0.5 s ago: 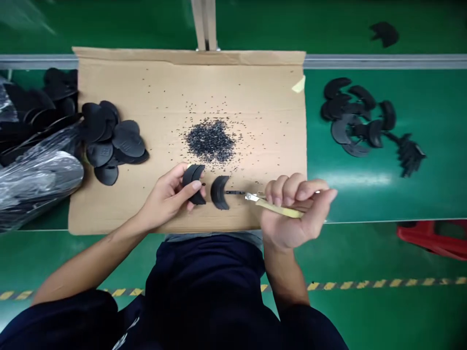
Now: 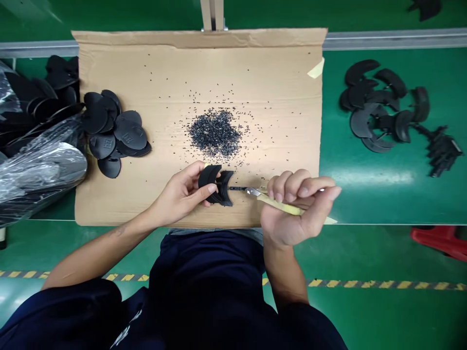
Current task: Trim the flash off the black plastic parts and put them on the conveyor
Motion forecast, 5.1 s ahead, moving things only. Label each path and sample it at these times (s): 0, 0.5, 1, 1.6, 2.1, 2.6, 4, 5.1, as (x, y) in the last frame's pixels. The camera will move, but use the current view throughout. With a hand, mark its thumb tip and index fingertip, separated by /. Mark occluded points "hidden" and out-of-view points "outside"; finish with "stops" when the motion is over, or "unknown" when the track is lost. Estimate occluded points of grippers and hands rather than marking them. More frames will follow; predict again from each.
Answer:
yellow-handled flush cutters: (277, 203) (276, 200) (273, 199) (268, 200) (273, 199) (274, 199) (275, 200) (275, 203)
black crescent plastic part: (209, 181) (219, 182) (225, 182) (229, 182) (232, 179) (233, 179) (239, 179) (240, 177)
black curved plastic part with stem: (226, 189) (227, 195) (227, 199) (227, 200) (227, 200) (227, 200) (225, 198) (222, 195)
left hand: (223, 186)/(213, 180) (231, 187)/(228, 169) (235, 188)/(233, 169) (235, 188)/(232, 176) (234, 185)/(227, 182) (235, 185)/(224, 182) (239, 183)/(226, 186) (236, 181)/(227, 182)
right hand: (343, 179)/(303, 197) (335, 176)/(298, 195) (329, 175)/(293, 195) (322, 180)/(287, 198) (327, 179)/(291, 197) (324, 181)/(290, 198) (315, 183)/(281, 197) (321, 183)/(277, 193)

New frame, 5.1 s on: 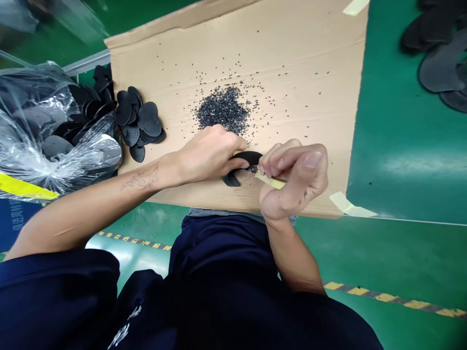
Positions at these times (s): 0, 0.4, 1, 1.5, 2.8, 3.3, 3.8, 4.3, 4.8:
left hand: (244, 164)/(233, 164) (240, 162)/(231, 164) (243, 162)/(232, 162) (241, 162)/(232, 164) (242, 163)/(225, 168) (242, 163)/(230, 167) (240, 161)/(236, 164) (243, 162)/(230, 168) (246, 167)/(225, 178)
right hand: (322, 149)/(277, 170) (328, 151)/(281, 173) (334, 146)/(287, 174) (329, 149)/(277, 169) (329, 155)/(284, 174) (319, 150)/(283, 173) (313, 143)/(282, 175) (324, 151)/(283, 176) (325, 145)/(278, 167)

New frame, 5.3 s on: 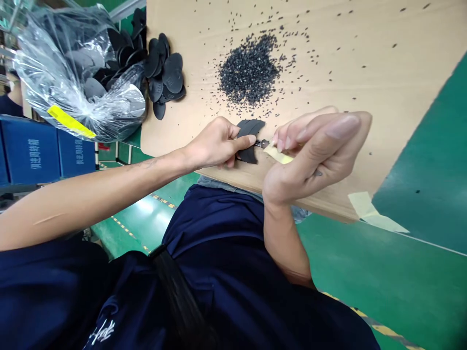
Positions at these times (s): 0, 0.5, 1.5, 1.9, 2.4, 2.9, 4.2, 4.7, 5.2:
yellow-handled flush cutters: (277, 154) outside (425, 134) stops
black crescent plastic part: (249, 129) (234, 130) (209, 12) (220, 66) (225, 71) (229, 82) (229, 84) (235, 79) (247, 73)
black curved plastic part with stem: (247, 153) (242, 147) (221, 6) (230, 57) (232, 57) (232, 66) (239, 61) (249, 50) (259, 47)
left hand: (264, 142)/(236, 153) (250, 131)/(230, 158) (179, 13)/outside (226, 56)/(241, 59) (222, 50)/(237, 59) (220, 47)/(237, 66) (220, 58)/(238, 69) (173, 38)/(184, 48) (188, 81)/(188, 66)
right hand: (358, 106)/(294, 142) (325, 169)/(336, 135) (209, 3)/(246, 42) (216, 30)/(244, 69) (226, 65)/(238, 82) (227, 34)/(247, 76) (220, 52)/(250, 82) (225, 45)/(248, 73) (230, 45)/(249, 59)

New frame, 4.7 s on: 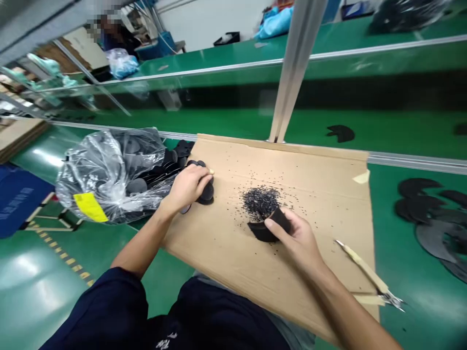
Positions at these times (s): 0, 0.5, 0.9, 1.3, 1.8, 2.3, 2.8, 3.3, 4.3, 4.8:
black crescent plastic part: (266, 229) (270, 224) (280, 223) hidden hidden hidden hidden hidden hidden hidden
black oval plastic plate: (205, 191) (205, 192) (267, 216) (268, 217) (267, 218) (264, 220) (264, 222) stops
left hand: (211, 175)/(214, 177) (208, 192)/(211, 183) (268, 206)/(263, 201) (268, 212)/(260, 207) (268, 214)/(264, 195) (271, 229)/(278, 213) (269, 229)/(276, 214) (269, 232)/(274, 217) (270, 233)/(273, 220) (267, 229)/(272, 221)
right hand: (265, 216)/(269, 223) (265, 213)/(265, 210) (267, 218)/(262, 207) (267, 218)/(261, 213) (266, 217)/(261, 216) (269, 225)/(266, 224) (267, 225)/(261, 219) (267, 227)/(261, 224) (263, 229)/(261, 227) (261, 228)/(261, 225)

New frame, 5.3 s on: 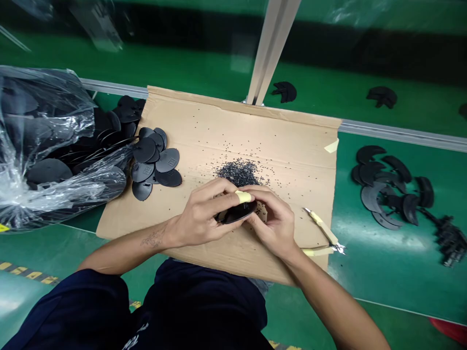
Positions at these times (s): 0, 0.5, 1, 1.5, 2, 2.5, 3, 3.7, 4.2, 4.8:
yellow-handled flush cutters: (325, 234) (325, 234) (325, 234) (325, 234) (325, 234) (321, 233) (250, 173) (286, 186) (273, 192) (270, 193)
black oval plastic plate: (237, 211) (235, 207) (238, 213) (235, 209) (226, 186) (225, 190) (221, 193) (238, 174) (235, 176) (239, 179)
left hand: (249, 213)/(255, 197) (250, 214)/(252, 198) (247, 217)/(249, 206) (243, 202)/(252, 201) (233, 178)/(234, 170) (231, 183)/(232, 173) (232, 192)/(239, 183) (248, 181)/(253, 169) (243, 182)/(250, 170) (242, 184)/(253, 172)
right hand: (241, 208)/(239, 195) (247, 208)/(239, 204) (248, 211)/(236, 208) (251, 207)/(248, 205) (282, 221)/(282, 208) (334, 260)/(324, 242) (265, 173)/(251, 164) (278, 189)/(272, 158) (263, 198)/(262, 169) (260, 197)/(259, 174)

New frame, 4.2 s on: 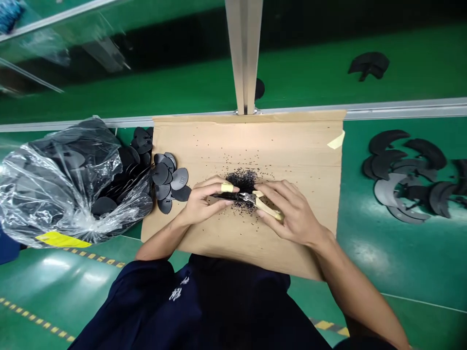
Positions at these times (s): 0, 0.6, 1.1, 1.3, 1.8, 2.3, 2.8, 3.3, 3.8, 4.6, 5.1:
yellow-handled flush cutters: (266, 204) (265, 204) (264, 203) (264, 202) (266, 201) (267, 214) (280, 211) (265, 203) (264, 205) (278, 194) (279, 192)
black oval plastic plate: (228, 196) (232, 197) (233, 198) (232, 197) (241, 196) (236, 194) (233, 195) (235, 201) (235, 202) (173, 87) (172, 101)
left hand: (235, 201)/(240, 189) (236, 201)/(244, 191) (237, 201)/(243, 193) (237, 202)/(245, 193) (237, 198)/(243, 193) (238, 194)/(234, 176) (235, 190)/(240, 183) (237, 203)/(245, 192) (238, 207)/(245, 197) (179, 90)/(178, 84) (169, 99)/(174, 98)
right hand: (257, 210)/(252, 185) (256, 208)/(252, 188) (256, 204)/(253, 188) (256, 205)/(252, 192) (260, 200)/(259, 186) (256, 217)/(251, 203) (262, 214)/(258, 192) (257, 207)/(253, 188) (259, 205)/(254, 192) (271, 194)/(267, 182) (273, 192)/(271, 179)

